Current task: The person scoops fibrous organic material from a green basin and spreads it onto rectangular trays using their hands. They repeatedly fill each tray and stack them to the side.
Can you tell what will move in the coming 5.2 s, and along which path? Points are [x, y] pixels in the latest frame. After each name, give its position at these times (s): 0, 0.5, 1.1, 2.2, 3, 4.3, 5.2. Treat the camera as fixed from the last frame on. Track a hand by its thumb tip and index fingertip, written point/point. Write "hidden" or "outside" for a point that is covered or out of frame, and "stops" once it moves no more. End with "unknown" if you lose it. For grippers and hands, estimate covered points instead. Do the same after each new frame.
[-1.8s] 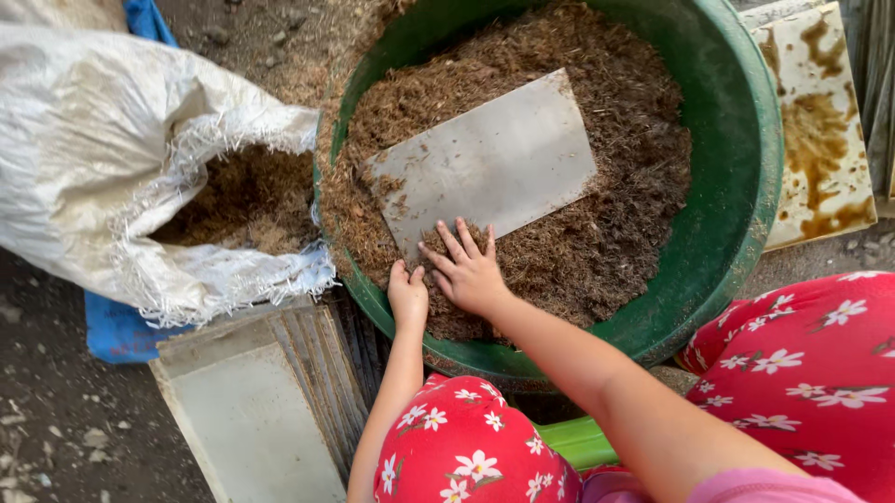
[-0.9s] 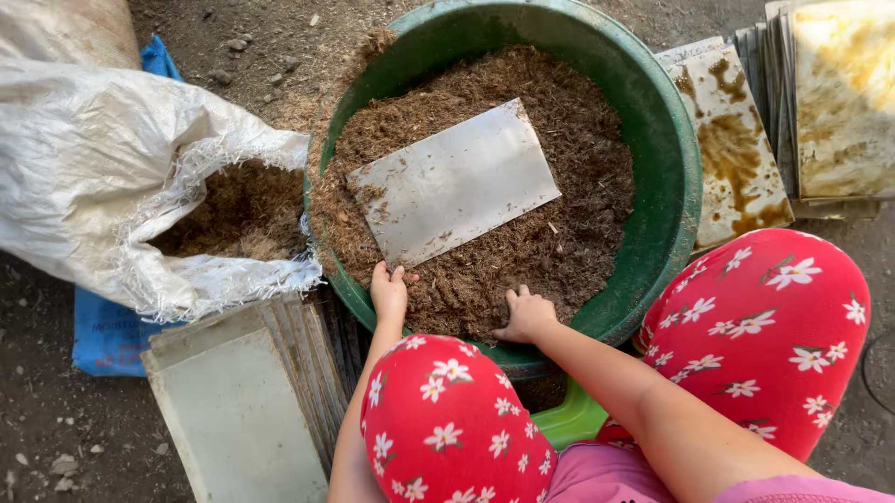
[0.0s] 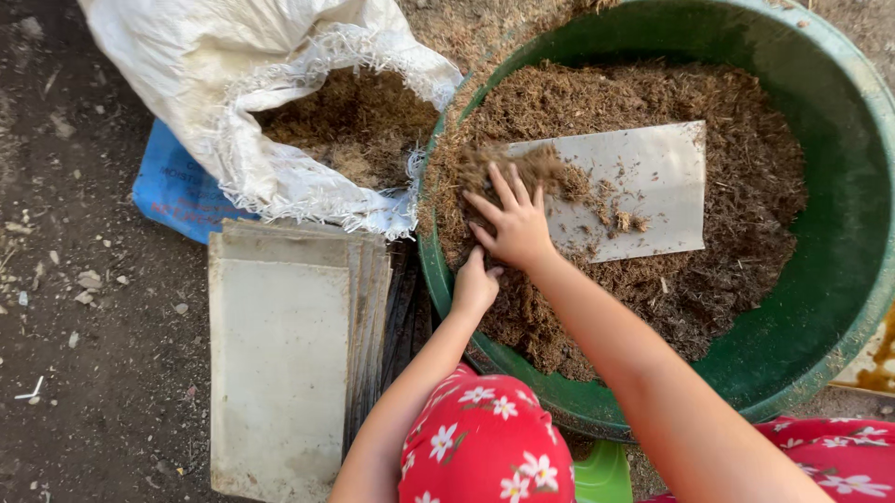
lime green plastic stool: [601, 475] [601, 475] [601, 475] [601, 475] hidden [560, 500] outside
handful of brown fibrous material: [520, 175] [699, 190] hidden hidden hidden hidden hidden
left hand: [499, 267]/[484, 245] [491, 279]/[482, 260] [494, 240]/[480, 217] [575, 344]/[568, 315] [585, 353]/[577, 334] [594, 398]/[588, 381] [599, 373]/[583, 354]
right hand: [479, 224]/[478, 188] [687, 188]/[705, 175] [562, 276]/[576, 245] [605, 358]/[601, 331] [605, 322]/[605, 311] [524, 486]/[526, 487] [649, 367]/[635, 361]

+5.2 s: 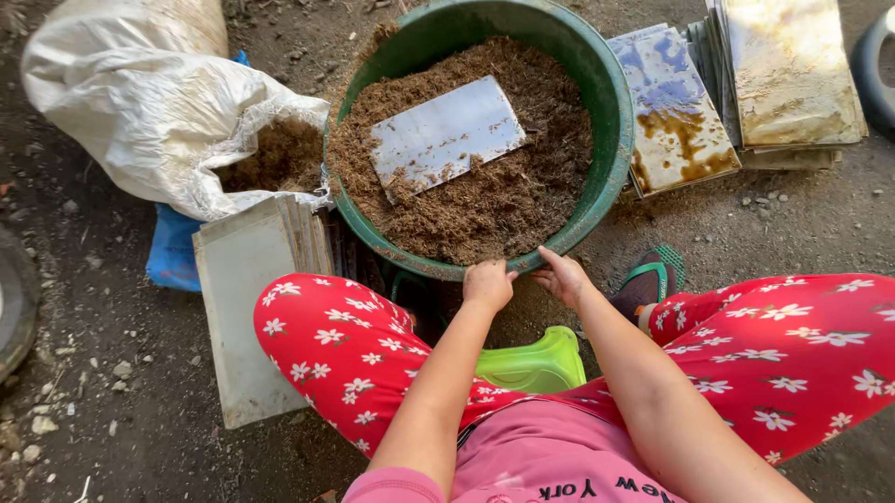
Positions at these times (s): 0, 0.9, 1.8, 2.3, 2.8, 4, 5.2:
pale grey rectangular tray: [446, 137] [454, 161] [471, 181] [471, 180] [477, 181] [474, 184] [444, 186]
handful of brown fibrous material: hidden hidden hidden [525, 275] [442, 196] hidden hidden
left hand: [516, 272]/[503, 268] [398, 158]/[393, 147] [410, 239]/[399, 227] [413, 235]/[403, 224] [422, 242]/[414, 237] [422, 218]/[408, 217] [362, 181]/[374, 163]
right hand: [538, 242]/[534, 248] [535, 245]/[546, 228] [495, 306]/[520, 264] [518, 293]/[523, 268] [417, 232]/[417, 205] [547, 166]/[549, 144] [499, 295]/[518, 251]

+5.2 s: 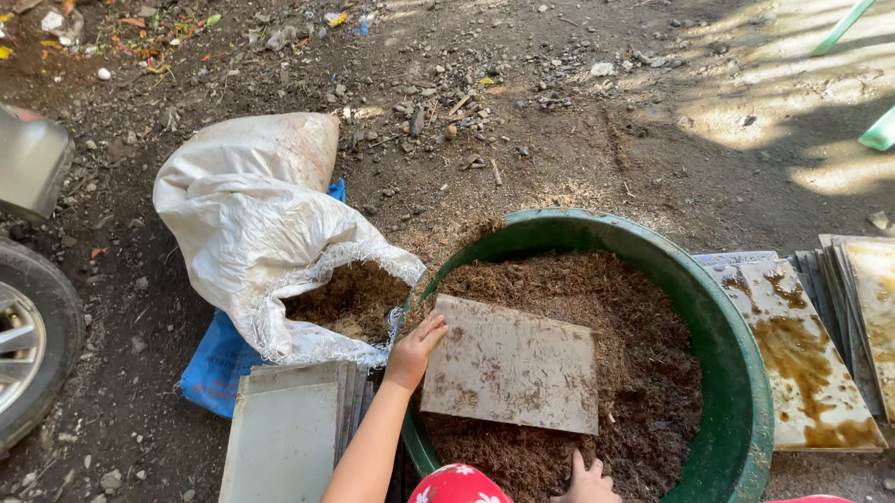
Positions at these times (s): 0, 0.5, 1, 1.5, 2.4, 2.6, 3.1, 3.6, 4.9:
pale grey rectangular tray: [512, 365] [527, 375] [539, 384] [546, 392] [549, 405] [547, 410] [556, 401] [549, 396] [540, 405]
handful of brown fibrous material: hidden hidden [550, 439] [491, 398] [543, 333] hidden hidden hidden hidden
left hand: [427, 340]/[444, 325] [448, 370]/[435, 358] [456, 379]/[465, 381] [459, 407]/[456, 406] [455, 426]/[448, 423] [457, 427]/[450, 423] [440, 414]/[452, 422] [438, 402]/[448, 421] [459, 428]/[453, 434]
right hand: outside/[578, 448] outside/[562, 454] [544, 459]/[537, 427] [472, 424]/[469, 399] [534, 349]/[529, 321] [619, 351]/[633, 330] [452, 396]/[456, 363] [632, 437]/[669, 429] [592, 411]/[600, 386]

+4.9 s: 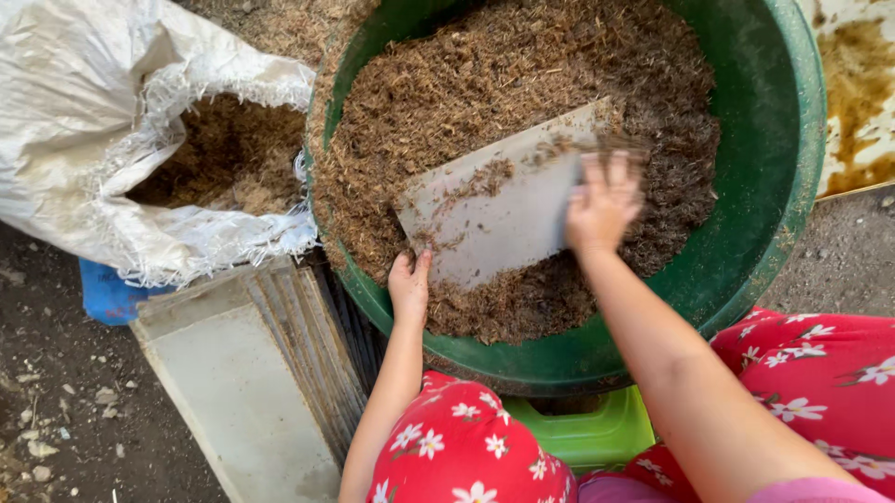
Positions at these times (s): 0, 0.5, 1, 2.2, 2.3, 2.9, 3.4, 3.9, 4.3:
pale grey rectangular tray: [510, 198] [517, 198] [524, 198] [468, 148] [453, 132] [380, 112] [113, 316] [243, 326] [233, 401]
left hand: [427, 250]/[422, 254] [418, 256]/[407, 251] [434, 250]/[431, 255] [367, 145]/[361, 155] [338, 127]/[333, 124] [311, 128]/[311, 110] outside [255, 420]/[271, 408] [176, 450]/[104, 458]
right hand: [572, 191]/[580, 159] [434, 208]/[423, 167] [521, 137]/[545, 103] [561, 250]/[588, 210] [551, 257]/[569, 217] [528, 254]/[539, 222] [533, 247]/[539, 216] [556, 238]/[560, 208] [560, 239]/[571, 208]

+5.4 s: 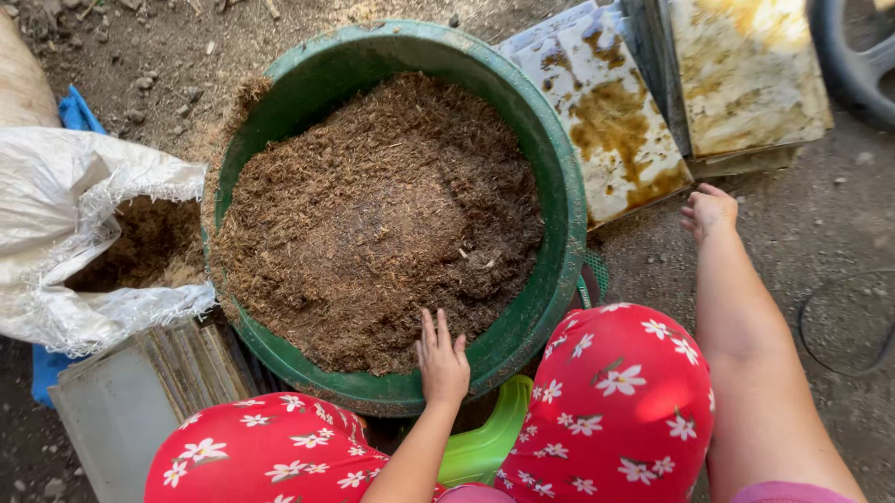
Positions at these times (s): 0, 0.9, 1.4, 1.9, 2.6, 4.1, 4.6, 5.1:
rectangular tray with brown stains: [608, 119] [619, 103] hidden hidden [369, 227] [365, 225] [375, 228] [381, 223]
handful of brown fibrous material: hidden hidden hidden hidden hidden [405, 267] [438, 214] [361, 259]
left hand: [460, 334]/[438, 309] [469, 327]/[450, 302] [365, 208]/[347, 192] [273, 242]/[273, 226] [313, 298]/[313, 286] [342, 295]/[333, 286] [349, 310]/[335, 303] [348, 309]/[339, 303]
right hand: [687, 184]/[692, 169] [719, 130]/[713, 129] unknown

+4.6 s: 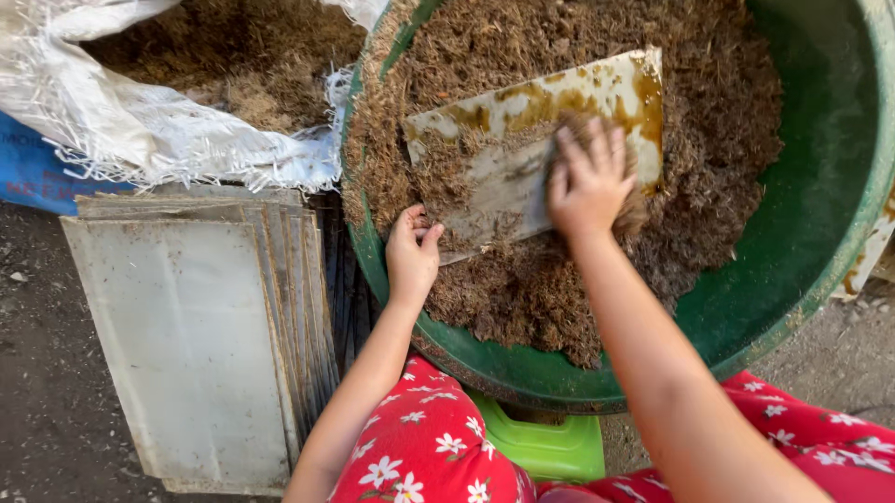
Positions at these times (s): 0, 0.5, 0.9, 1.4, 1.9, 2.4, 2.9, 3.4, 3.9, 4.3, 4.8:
rectangular tray with brown stains: [534, 154] [535, 148] [537, 163] [555, 152] [548, 149] [542, 155] [537, 155] [537, 144] [544, 138] [548, 131] [555, 132]
handful of brown fibrous material: [598, 168] [488, 177] [584, 62] hidden hidden hidden hidden hidden hidden [525, 279] [469, 166]
left hand: [439, 226]/[421, 208] [434, 222]/[421, 208] [436, 228]/[410, 211] [435, 226]/[414, 206] [449, 221]/[433, 216] [435, 221]/[419, 210] [437, 224]/[421, 223] [419, 212]/[409, 202] [426, 202]/[418, 191] [434, 199]/[431, 178] [419, 205]/[435, 206]
right hand: [563, 162]/[564, 128] [470, 179]/[472, 138] [567, 71]/[581, 39] [429, 105]/[455, 59] [583, 160]/[595, 127] [445, 100]/[472, 40] [651, 118]/[692, 89] [440, 216]/[447, 174] [554, 261]/[600, 227] [531, 297]/[537, 257] [453, 189]/[477, 142]

